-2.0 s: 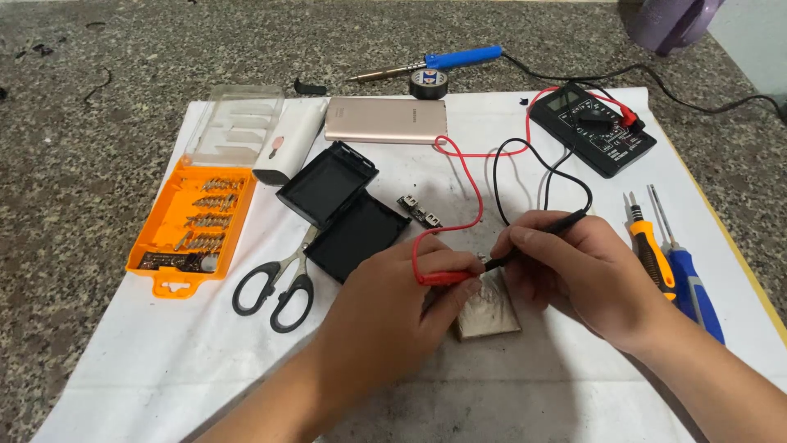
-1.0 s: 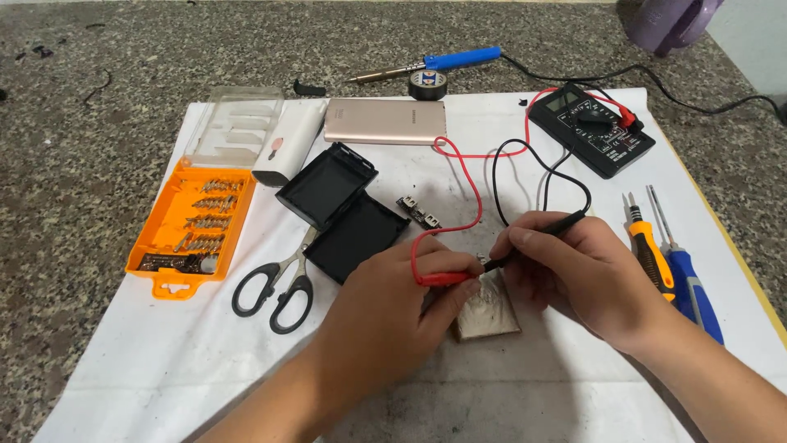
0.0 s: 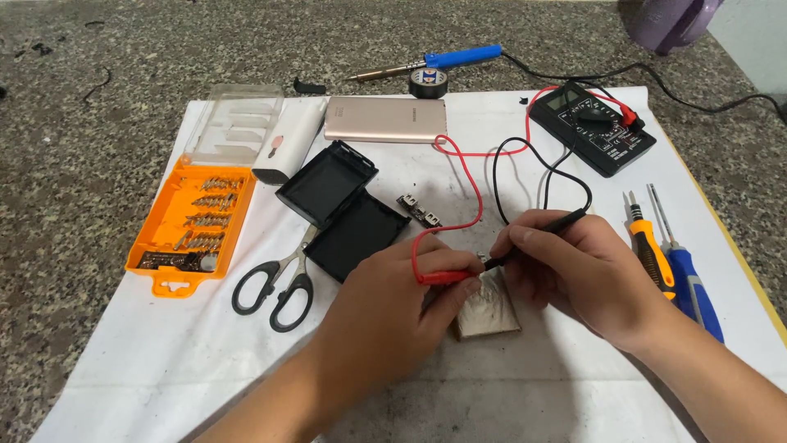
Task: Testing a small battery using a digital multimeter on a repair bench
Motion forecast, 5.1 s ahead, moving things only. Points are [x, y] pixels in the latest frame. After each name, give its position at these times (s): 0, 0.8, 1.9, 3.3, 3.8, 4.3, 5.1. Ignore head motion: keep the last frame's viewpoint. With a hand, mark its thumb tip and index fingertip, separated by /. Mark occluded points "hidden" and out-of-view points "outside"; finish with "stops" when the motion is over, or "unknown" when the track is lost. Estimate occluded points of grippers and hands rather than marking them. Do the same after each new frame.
red multimeter probe: [446, 277] [447, 277] [447, 277] [446, 277] [448, 279] [445, 275] [435, 264]
black multimeter probe: [531, 240] [531, 240] [530, 240] [577, 270] [577, 270] [577, 270] [560, 225]
orange and black screwdriver: [649, 252] [649, 252] [649, 252] [649, 252] [649, 252] [649, 252] [618, 220]
left hand: [473, 285]/[480, 280] [471, 286]/[479, 283] [474, 287]/[479, 282] [472, 283]/[479, 274] [470, 285]/[477, 273] [472, 284]/[477, 276] [464, 273]/[468, 266]

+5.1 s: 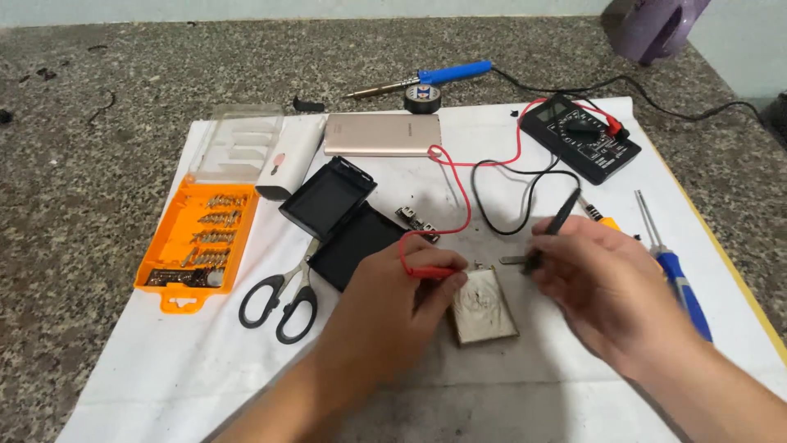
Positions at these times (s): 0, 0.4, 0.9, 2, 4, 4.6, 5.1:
red multimeter probe: [434, 272] [442, 270] [449, 271] [451, 267] [460, 272] [462, 267] [464, 265]
black multimeter probe: [551, 233] [554, 236] [543, 236] [527, 258] [523, 276] stops
orange and black screwdriver: [606, 225] [640, 251] [630, 246] stops
left hand: [462, 280]/[466, 273] [469, 277]/[471, 267] [479, 275]/[480, 259] [479, 275]/[470, 264] unknown
right hand: [541, 242]/[532, 226] [516, 238]/[531, 243] [508, 238]/[523, 239] [488, 264]/[477, 252] [473, 278]/[462, 265] [473, 275]/[461, 262] [472, 275]/[462, 258]

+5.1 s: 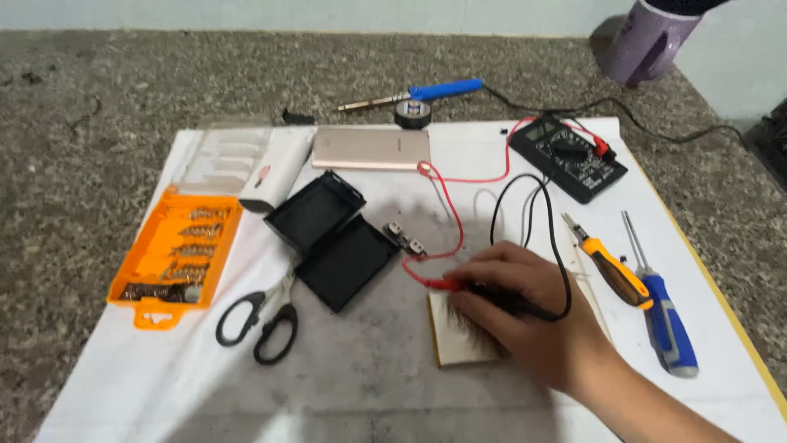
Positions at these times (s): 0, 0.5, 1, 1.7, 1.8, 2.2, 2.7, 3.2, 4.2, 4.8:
red multimeter probe: [445, 284] [456, 267] [436, 252] [446, 260] [445, 258] [442, 251] [441, 249] [442, 260] [439, 258] [435, 260]
black multimeter probe: [507, 300] [508, 294] [537, 265] [530, 268] [527, 269] [532, 265] [531, 259] [531, 268] stops
left hand: [149, 373]/[167, 298] [453, 311]/[427, 248] [451, 268]/[448, 268] [457, 276]/[456, 271] [457, 274]/[455, 271] [453, 265]/[452, 267] [456, 270]/[452, 263] [455, 274]/[456, 270] [454, 273]/[453, 268] [450, 269]/[455, 261]
right hand: [452, 294]/[443, 276] [461, 292]/[455, 280] [512, 244]/[496, 265] [510, 245]/[495, 268] [510, 244]/[495, 268] [511, 242]/[495, 265] [511, 239]/[498, 263] [511, 244]/[496, 266] [514, 243]/[496, 267] [504, 248]/[493, 269]

